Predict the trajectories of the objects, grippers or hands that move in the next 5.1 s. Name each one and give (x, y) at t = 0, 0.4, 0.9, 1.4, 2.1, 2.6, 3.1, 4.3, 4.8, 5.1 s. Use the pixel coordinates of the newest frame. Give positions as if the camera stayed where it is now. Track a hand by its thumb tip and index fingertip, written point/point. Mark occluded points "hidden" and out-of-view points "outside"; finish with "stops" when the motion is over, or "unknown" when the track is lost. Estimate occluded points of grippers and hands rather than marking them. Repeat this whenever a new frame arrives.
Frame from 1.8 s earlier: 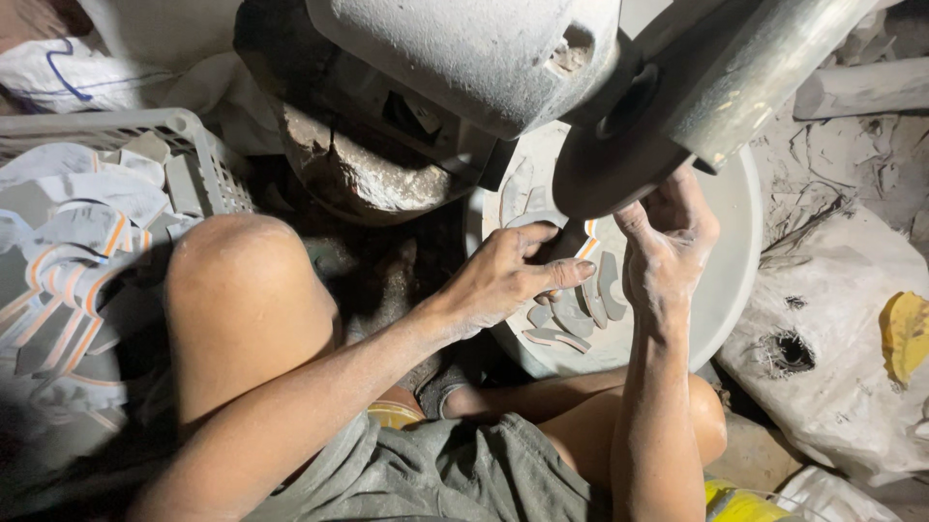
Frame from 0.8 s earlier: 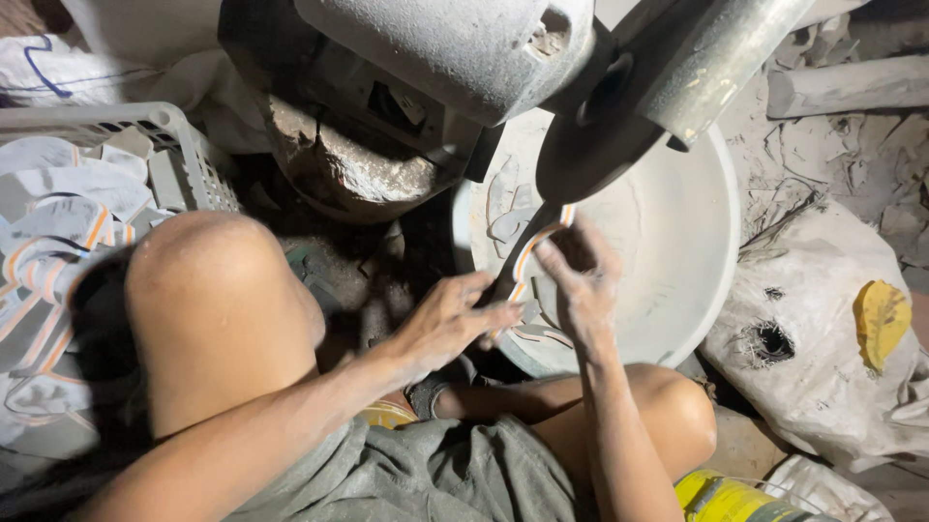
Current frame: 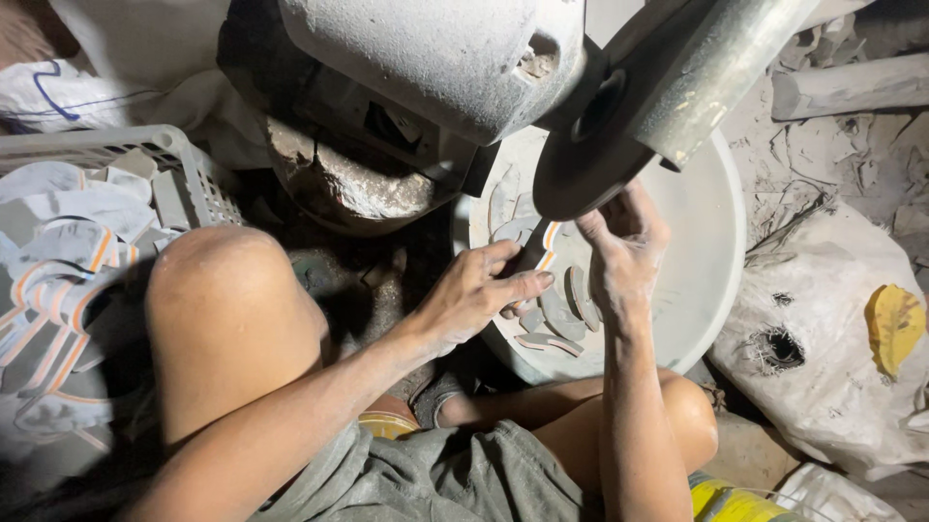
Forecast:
curved grey piece with orange-striped edge: (543, 236) (514, 254) (512, 253) (511, 271) outside (29, 244) stops
curved grey piece with orange-striped edge: (559, 316) (559, 316) hidden hidden (538, 311) (507, 253) (526, 276) (552, 220) (549, 221) (539, 248)
left hand: (538, 286)/(515, 250) (499, 321)/(478, 302) (505, 326)/(484, 306) (508, 329)/(494, 325) (47, 290)/outside (445, 315)/(453, 322) (518, 316)/(500, 273) (549, 243)/(533, 263) (547, 244)/(531, 257) (527, 283)/(501, 252)
right hand: (574, 210)/(590, 179) (526, 249)/(541, 218) (536, 263)/(552, 220) (539, 269)/(551, 239) (526, 310)/(549, 289) (544, 245)/(549, 249) (540, 329)/(543, 288) (576, 202)/(583, 187) (572, 200)/(581, 187) (560, 221)/(563, 194)

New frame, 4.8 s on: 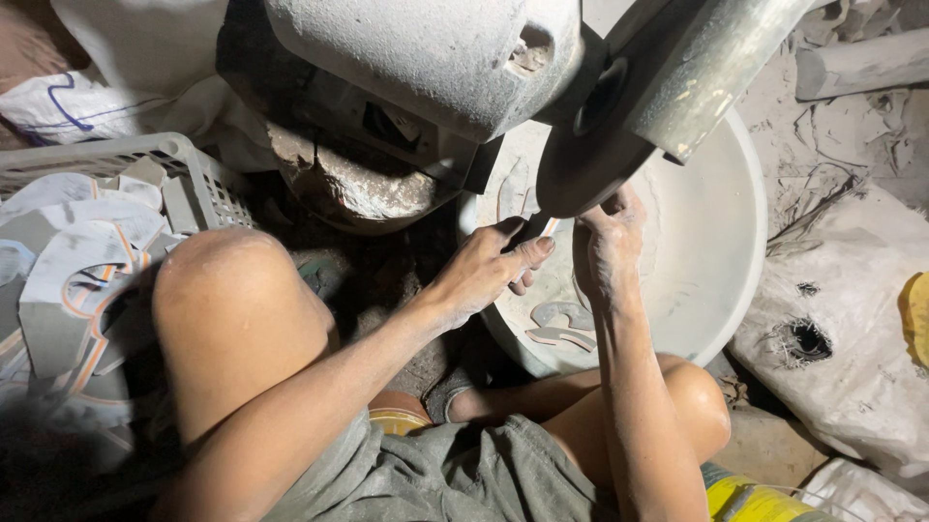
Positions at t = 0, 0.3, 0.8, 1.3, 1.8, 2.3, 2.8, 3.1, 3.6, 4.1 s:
curved grey piece with orange-striped edge: (544, 225) (537, 247) (533, 291) (537, 230) (528, 259) (548, 289) (569, 238) (560, 235) (552, 228) (551, 225)
left hand: (549, 246)/(536, 258) (530, 286)/(506, 254) (502, 350)/(487, 300) (546, 257)/(525, 237) (504, 321)/(482, 278) (512, 333)/(494, 279) (561, 304)/(548, 262) (571, 286)/(568, 251) (568, 266)/(569, 260) (561, 265)/(565, 258)
right hand: (575, 199)/(584, 186) (561, 222)/(565, 195) (557, 297)/(561, 240) (573, 199)/(577, 184) (534, 269)/(546, 226) (578, 286)/(584, 244) (604, 233)/(629, 184) (599, 207)/(634, 151) (591, 183)/(622, 134) (587, 188)/(618, 140)

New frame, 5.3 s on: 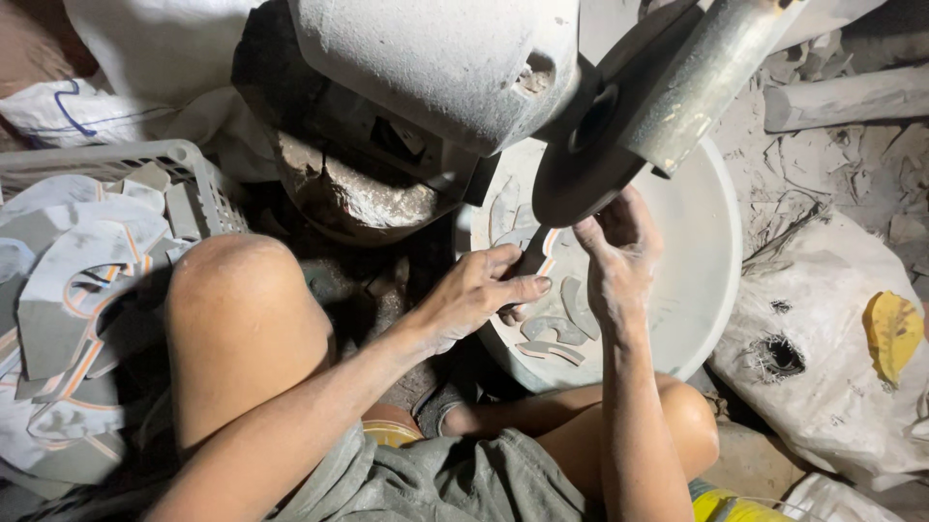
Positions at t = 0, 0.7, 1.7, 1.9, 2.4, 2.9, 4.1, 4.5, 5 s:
curved grey piece with orange-striped edge: (540, 244) (501, 270) (65, 289) (46, 266) stops
curved grey piece with orange-striped edge: (550, 325) (550, 325) (545, 334) (554, 338) (569, 338) (564, 251) (544, 247) (519, 301) (547, 263)
left hand: (541, 291)/(514, 253) (476, 344)/(465, 317) (301, 265)/(288, 223) (293, 260)/(277, 222) (536, 386)/(533, 322) (554, 298)/(528, 247) (545, 275)/(520, 246) (507, 363)/(493, 304) (544, 303)/(514, 250)
right hand: (574, 220)/(595, 184) (520, 289)/(539, 247) (522, 320)/(543, 308) (530, 329)/(546, 320) (628, 333)/(610, 301) (594, 240)/(593, 200) (571, 217)/(573, 202) (540, 302)/(544, 256) (573, 250)/(578, 216)

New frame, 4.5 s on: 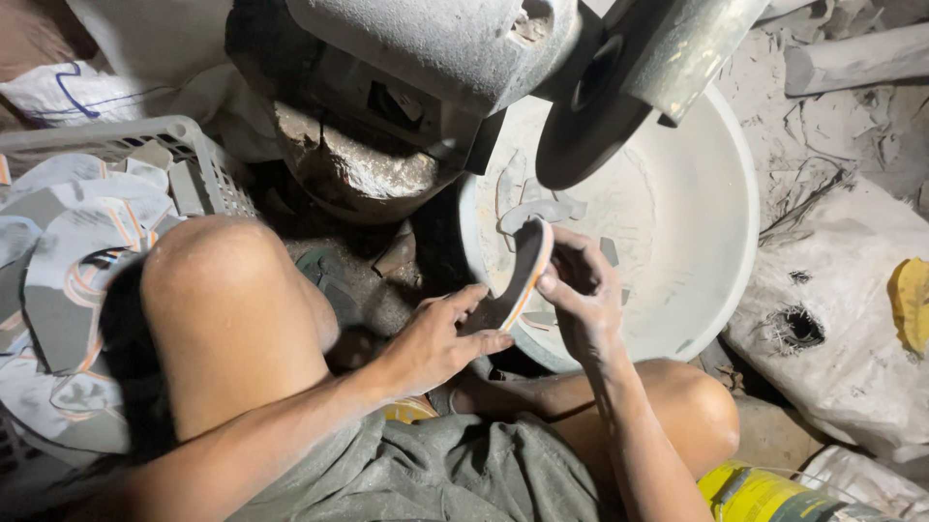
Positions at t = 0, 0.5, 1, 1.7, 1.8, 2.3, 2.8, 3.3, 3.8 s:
curved grey piece with orange-striped edge: (525, 276) (553, 236) (547, 246) (549, 212) (548, 205) (544, 221) (545, 267) (550, 230) (535, 259)
left hand: (513, 336)/(500, 280) (550, 275)/(520, 226) (523, 309)/(504, 259) (558, 233)/(551, 220) (563, 222)/(554, 222) (540, 253)/(510, 225) (508, 321)/(495, 264) (535, 275)/(515, 232) (506, 319)/(494, 262)
right hand: (546, 274)/(550, 228) (579, 220)/(584, 186) (560, 253)/(569, 212) (585, 192)/(590, 175) (587, 189)/(592, 176) (565, 200)/(572, 175) (562, 288)/(571, 234) (573, 222)/(586, 183) (548, 268)/(563, 223)

